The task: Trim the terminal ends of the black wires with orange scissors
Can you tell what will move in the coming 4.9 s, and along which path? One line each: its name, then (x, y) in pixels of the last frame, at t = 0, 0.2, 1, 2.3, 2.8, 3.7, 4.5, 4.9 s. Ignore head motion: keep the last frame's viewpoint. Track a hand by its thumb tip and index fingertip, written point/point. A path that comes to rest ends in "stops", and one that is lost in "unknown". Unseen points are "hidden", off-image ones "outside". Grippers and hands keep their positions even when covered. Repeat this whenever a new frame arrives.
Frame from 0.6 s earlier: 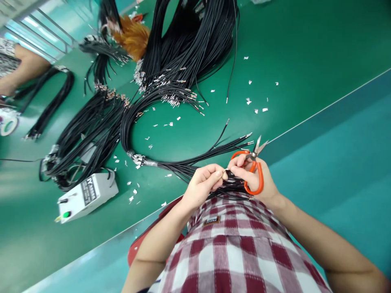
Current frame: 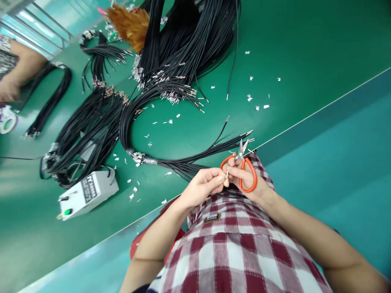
orange-handled scissors: (242, 166) (243, 166) (247, 169) (249, 163) (246, 182) (244, 181) (257, 173) (242, 181)
left hand: (228, 175)/(227, 186) (227, 174)/(226, 185) (230, 174)/(223, 174) (224, 168)/(224, 178) (224, 165)/(225, 173) (224, 164)/(223, 173) (231, 177)/(228, 187) (232, 182)/(230, 193)
right hand: (226, 169)/(231, 168) (227, 169)/(232, 167) (230, 167)/(237, 169) (229, 167)/(238, 166) (229, 183)/(248, 186) (226, 180)/(246, 186) (240, 175)/(243, 172) (237, 178)/(239, 180)

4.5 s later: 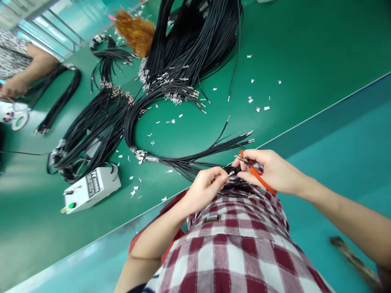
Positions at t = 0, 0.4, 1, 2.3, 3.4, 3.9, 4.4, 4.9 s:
orange-handled scissors: (255, 172) (241, 179) (247, 175) (269, 162) (248, 192) (249, 193) (283, 191) (291, 163)
left hand: (230, 174)/(228, 185) (231, 180)/(229, 191) (229, 181)/(232, 183) (234, 171)/(233, 173) (228, 160)/(224, 163) (228, 164)/(225, 166) (239, 189)/(233, 197) (225, 152)/(227, 151)
right hand: (239, 173)/(241, 171) (236, 176)/(238, 178) (238, 189)/(240, 180) (245, 162)/(254, 163) (236, 177)/(241, 205) (239, 173)/(243, 201) (281, 172)/(275, 203) (297, 147)/(281, 170)

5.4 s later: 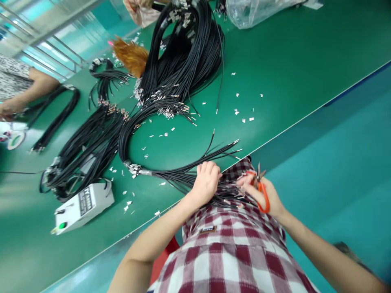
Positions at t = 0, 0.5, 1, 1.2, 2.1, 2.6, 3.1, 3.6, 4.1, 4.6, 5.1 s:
orange-handled scissors: (260, 187) (276, 180) (258, 178) (260, 176) (248, 175) (252, 174) (244, 169) (243, 168) (251, 195) (251, 190) (249, 192)
left hand: (219, 174)/(219, 175) (238, 181)/(243, 182) (232, 181)/(233, 184) (233, 182)/(232, 183) (225, 178)/(228, 183) (227, 179)/(229, 187) (225, 180)/(221, 181) (223, 177)/(224, 183) (228, 174)/(226, 179) stops
right hand: (242, 184)/(244, 188) (256, 179)/(260, 182) (238, 181)/(246, 180) (240, 177)/(249, 177) (231, 176)/(238, 175) (232, 174)/(241, 174) (225, 170)/(234, 169) (225, 169)/(235, 168) (230, 195)/(246, 201) (229, 193)/(248, 197) (229, 190)/(248, 195)

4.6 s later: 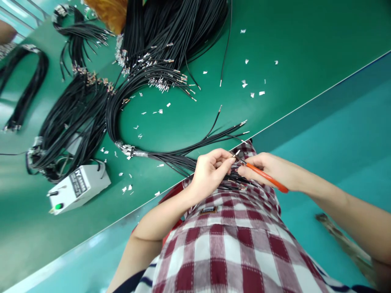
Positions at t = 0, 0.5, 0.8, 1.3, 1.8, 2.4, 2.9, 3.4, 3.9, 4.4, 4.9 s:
orange-handled scissors: (260, 173) (257, 175) (259, 179) (272, 159) (256, 170) (247, 176) (260, 155) (243, 176) (261, 151) (261, 149) (253, 147)
left hand: (238, 158)/(234, 164) (236, 160)/(233, 165) (234, 159)/(231, 164) (237, 166)/(235, 173) (242, 177)/(238, 185) (243, 177)/(231, 187) (238, 170)/(234, 179) (245, 173)/(235, 182) (232, 159)/(229, 169) (228, 156)/(226, 163) (227, 152)/(225, 160)
right hand: (236, 176)/(256, 180) (236, 173)/(255, 178) (237, 176)/(257, 182) (247, 165)/(254, 163) (244, 173)/(251, 174) (247, 175)/(251, 176) (242, 169)/(249, 162) (246, 169)/(246, 174) (236, 162)/(247, 155) (234, 152)/(247, 148) (229, 151)/(242, 146)

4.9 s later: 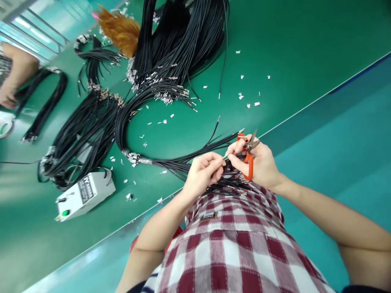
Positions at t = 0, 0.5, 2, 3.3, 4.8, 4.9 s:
orange-handled scissors: (248, 153) (246, 146) (245, 171) (244, 174) (270, 183) (266, 189)
left hand: (225, 158)/(224, 165) (227, 159)/(220, 160) (219, 158)/(221, 162) (231, 183)/(232, 189) (240, 160)/(236, 161) (238, 160)/(234, 161)
right hand: (227, 156)/(238, 152) (225, 156)/(235, 148) (224, 177)/(242, 178) (234, 181)/(238, 177) (251, 180)/(257, 189) (253, 186)/(255, 200)

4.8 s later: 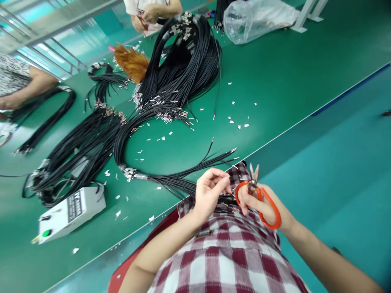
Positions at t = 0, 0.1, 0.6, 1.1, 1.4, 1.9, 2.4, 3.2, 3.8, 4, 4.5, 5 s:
orange-handled scissors: (257, 199) (254, 204) (241, 207) (241, 203) (241, 201) (265, 188) (261, 180) (257, 180) (244, 186) (254, 177) (249, 181) (247, 178)
left hand: (229, 177)/(227, 178) (228, 176)/(225, 177) (223, 173)/(221, 176) (224, 177)/(221, 178) (224, 177)/(221, 180) (220, 170)/(221, 172) (228, 187)/(231, 185) (230, 187)/(230, 185) (225, 184)/(225, 187) (227, 186)/(227, 190) (224, 182)/(225, 187) (224, 182)/(222, 192)
right hand: (240, 196)/(246, 205) (241, 201)/(245, 216) (225, 199)/(236, 222) (226, 191)/(235, 214) (226, 192)/(238, 212) (256, 176)/(258, 195) (243, 178)/(248, 181) (236, 181)/(245, 180) (230, 185)/(237, 184) (235, 179)/(241, 176) (231, 180)/(239, 180) (226, 178)/(238, 178)

